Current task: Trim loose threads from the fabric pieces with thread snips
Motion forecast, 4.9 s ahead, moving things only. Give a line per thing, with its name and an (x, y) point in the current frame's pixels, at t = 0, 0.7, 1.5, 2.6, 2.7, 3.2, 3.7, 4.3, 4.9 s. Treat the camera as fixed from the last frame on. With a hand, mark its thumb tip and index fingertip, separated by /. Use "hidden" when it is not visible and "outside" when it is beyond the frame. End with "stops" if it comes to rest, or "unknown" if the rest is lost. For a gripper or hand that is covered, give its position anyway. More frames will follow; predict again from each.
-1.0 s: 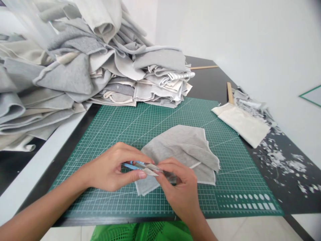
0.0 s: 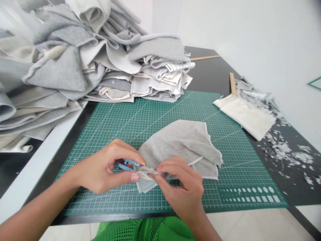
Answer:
blue thread snips: (133, 167) (140, 164) (136, 157) (134, 163) (134, 164) (133, 165) (134, 166) (133, 167) (131, 168)
left hand: (141, 175)/(146, 172) (151, 173)/(148, 176) (158, 167)/(154, 169) (147, 170)/(161, 165) (148, 171)/(162, 164) (148, 172)/(160, 168) (149, 172)/(157, 170) (149, 174)/(155, 172) (146, 173)/(154, 168)
right hand: (155, 170)/(156, 173) (154, 173)/(154, 176) (156, 168)/(146, 167) (156, 170)/(151, 176) (155, 170)/(151, 178) (156, 171)/(150, 178) (155, 171)/(153, 181) (156, 172)/(152, 180) (156, 172)/(152, 179)

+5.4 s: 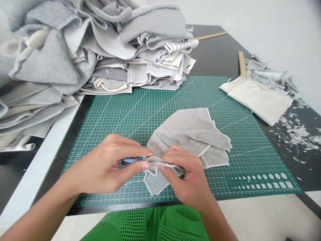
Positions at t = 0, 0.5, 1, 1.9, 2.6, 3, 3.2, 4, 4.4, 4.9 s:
blue thread snips: (133, 160) (127, 155) (132, 159) (133, 160) (131, 161) (132, 164) stops
left hand: (150, 165)/(155, 163) (145, 164)/(157, 156) (149, 166)/(158, 161) (149, 166)/(156, 161) (149, 170)/(156, 165) (147, 171)/(153, 167) (146, 172)/(152, 169) (148, 173)/(151, 170) (146, 172)/(148, 170) (147, 172)/(149, 172)

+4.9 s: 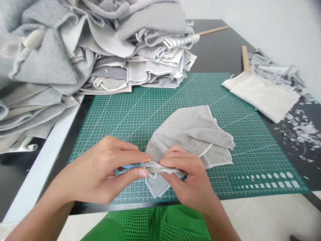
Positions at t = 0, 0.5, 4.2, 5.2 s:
blue thread snips: (130, 166) (132, 166) (141, 168) (142, 167)
left hand: (148, 173)/(149, 172) (147, 172)/(151, 169) (154, 171)/(152, 173) (154, 171)/(157, 170)

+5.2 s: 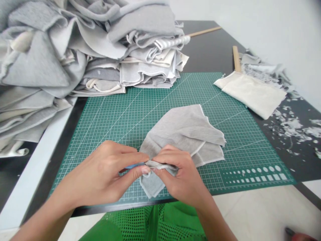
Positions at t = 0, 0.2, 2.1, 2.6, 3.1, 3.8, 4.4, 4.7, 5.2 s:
blue thread snips: (134, 166) (133, 165) hidden hidden outside (139, 155) (142, 154) (139, 157) (140, 165)
gray fabric piece with white seams: (180, 141) (179, 141) hidden hidden (181, 147) (188, 144) (187, 144) (186, 142) (182, 143)
left hand: (146, 169)/(149, 169) (146, 167)/(149, 169) outside (296, 136)/(303, 128) outside (158, 166)/(167, 158) (153, 167)/(142, 167) (151, 164)/(139, 170) (139, 169)/(145, 173)

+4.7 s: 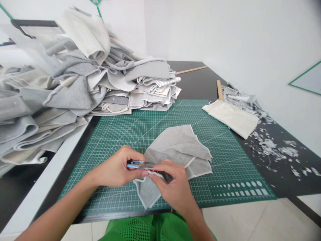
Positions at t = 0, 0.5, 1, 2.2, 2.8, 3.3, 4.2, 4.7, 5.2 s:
blue thread snips: (139, 165) (140, 173) (138, 184) (137, 179) (137, 174) (138, 175) (141, 177) (142, 177) (144, 177)
gray fabric piece with white seams: (177, 155) (173, 155) (171, 156) (172, 161) (173, 162) (172, 163) (171, 163) (172, 160) (173, 161)
left hand: (148, 172)/(138, 177) (139, 176)/(144, 179) (140, 182)/(146, 188) (139, 172)/(146, 171) (139, 170)/(148, 171) (139, 169)/(147, 172) (138, 170)/(149, 172) (136, 172)/(146, 174) (139, 173)/(149, 174)
right hand: (149, 174)/(148, 172) (153, 179)/(150, 180) (160, 185)/(160, 191) (198, 207)/(199, 220) (192, 191)/(190, 201) (225, 176)/(223, 176) (208, 169)/(207, 160) (169, 181)/(162, 184) (171, 186)/(171, 197)

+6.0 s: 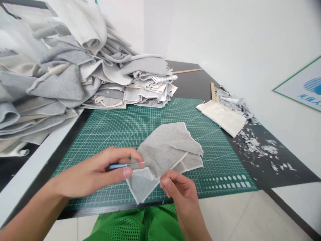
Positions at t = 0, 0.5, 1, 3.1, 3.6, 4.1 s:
blue thread snips: (125, 165) (145, 194) hidden (107, 166) (109, 160) (111, 155)
left hand: (135, 170)/(143, 165) (137, 194)/(143, 195) unknown
right hand: (164, 179)/(161, 188) (165, 184)/(163, 192) (164, 188)/(162, 195) unknown

